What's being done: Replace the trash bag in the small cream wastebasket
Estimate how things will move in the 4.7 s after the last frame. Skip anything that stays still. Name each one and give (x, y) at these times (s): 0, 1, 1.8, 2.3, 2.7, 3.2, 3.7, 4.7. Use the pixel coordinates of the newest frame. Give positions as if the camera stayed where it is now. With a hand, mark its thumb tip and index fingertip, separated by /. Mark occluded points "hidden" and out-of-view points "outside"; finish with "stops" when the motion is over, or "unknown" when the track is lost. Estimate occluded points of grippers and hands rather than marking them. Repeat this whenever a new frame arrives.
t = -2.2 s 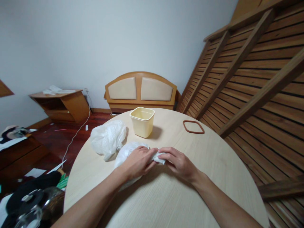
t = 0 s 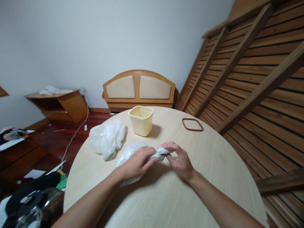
left hand: (159, 159)/(156, 163) (158, 155)/(162, 156) (157, 158)/(161, 155) (156, 157)/(161, 147) (154, 152)/(155, 149) (155, 155)/(157, 149) (152, 154)/(155, 149) (155, 152)/(156, 148)
right hand: (165, 152)/(162, 149) (165, 155)/(156, 150) (163, 156)/(154, 147) (164, 155)/(161, 148) (162, 154)/(162, 144) (161, 149)/(163, 143) (160, 153)/(157, 148) (160, 152)/(158, 148)

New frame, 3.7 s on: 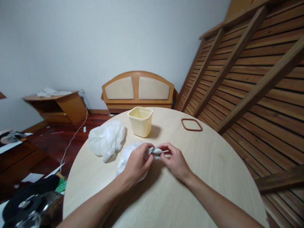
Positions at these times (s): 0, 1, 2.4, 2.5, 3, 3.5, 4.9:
white plastic bag with a twisted, knotted neck: (133, 160) (136, 163) (138, 162) (138, 162) (140, 164) (140, 163) (160, 158)
left hand: (151, 155)/(155, 150) (155, 153)/(156, 149) (156, 156)/(157, 155) (156, 156)/(154, 156) (158, 155)/(158, 153) (156, 156)/(155, 153) (158, 171)/(159, 144)
right hand: (160, 154)/(157, 149) (160, 153)/(157, 149) (160, 155)/(158, 152) (159, 158)/(157, 153) (160, 157)/(159, 152) (160, 156)/(159, 152) (163, 176)/(158, 143)

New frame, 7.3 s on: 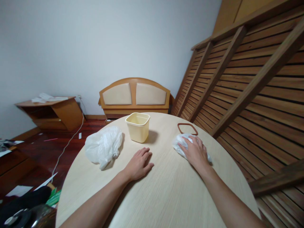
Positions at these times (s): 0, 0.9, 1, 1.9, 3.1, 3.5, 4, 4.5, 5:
white plastic bag with a twisted, knotted neck: (189, 146) (199, 142) (200, 143) stops
loose translucent white plastic bag: (104, 146) (104, 146) (104, 146) (104, 146) (133, 156) (137, 160) (146, 161) (146, 153) (147, 154)
left hand: (152, 164)/(152, 155) (152, 164)/(152, 156) (152, 164)/(152, 155) (138, 149)/(138, 145) (153, 174)/(157, 157) (150, 162)/(156, 162) (146, 149)/(148, 149) (132, 141)/(132, 139) (133, 141)/(134, 135)
right hand: (180, 144)/(182, 138) (189, 138)/(192, 135) (191, 139)/(193, 136) (164, 153)/(164, 145) (161, 159)/(157, 156) (160, 163)/(156, 158) (160, 162)/(158, 154) (174, 138)/(174, 137) (176, 137)/(176, 137)

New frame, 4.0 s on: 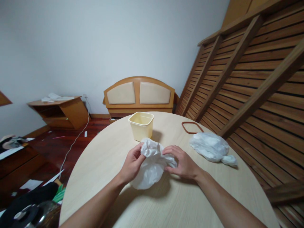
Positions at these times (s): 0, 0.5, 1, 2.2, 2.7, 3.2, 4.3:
loose translucent white plastic bag: (150, 165) (150, 155) (151, 157) (147, 161) (147, 161) (148, 161) (155, 160)
left hand: (150, 151)/(152, 151) (135, 142)/(135, 140) (136, 142)/(137, 135) (137, 146)/(139, 145) (133, 141)/(134, 141) (130, 140)/(131, 140) (134, 140)/(132, 141)
right hand: (164, 165)/(163, 156) (180, 140)/(179, 139) (182, 138)/(182, 139) (172, 148)/(170, 143) (179, 143)/(175, 135) (173, 155)/(172, 144) (185, 137)/(185, 135)

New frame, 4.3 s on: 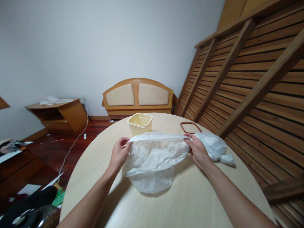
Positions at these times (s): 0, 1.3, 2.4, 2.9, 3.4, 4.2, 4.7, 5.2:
loose translucent white plastic bag: (154, 160) (155, 164) (156, 160) (158, 160) (155, 155) (170, 149) (174, 147) (167, 146)
left hand: (133, 141)/(131, 142) (140, 141)/(136, 140) (133, 138)/(132, 134) (136, 141)/(132, 133) (133, 142)/(131, 134) (145, 155)/(149, 153) (151, 160)/(154, 159) unknown
right hand: (183, 138)/(183, 135) (173, 151)/(175, 139) (187, 153)/(186, 155) (181, 145)/(181, 146) (161, 172)/(155, 172) (189, 139)/(187, 139) (197, 135)/(194, 134) (199, 134)/(198, 132)

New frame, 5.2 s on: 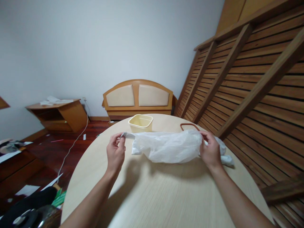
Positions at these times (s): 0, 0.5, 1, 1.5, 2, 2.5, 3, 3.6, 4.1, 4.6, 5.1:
loose translucent white plastic bag: (167, 146) (160, 149) (158, 151) (158, 152) (162, 148) (166, 145) (167, 149) (167, 158) (168, 173) (167, 187) (165, 195)
right hand: (198, 135)/(197, 133) (191, 138)/(185, 136) (183, 144)/(181, 138) (181, 147)/(179, 145) (195, 137)/(194, 138) (205, 133)/(206, 130) (185, 143)/(181, 136) (184, 148)/(183, 147) (181, 146)/(177, 146) (176, 156)/(176, 158) (175, 165)/(171, 166)

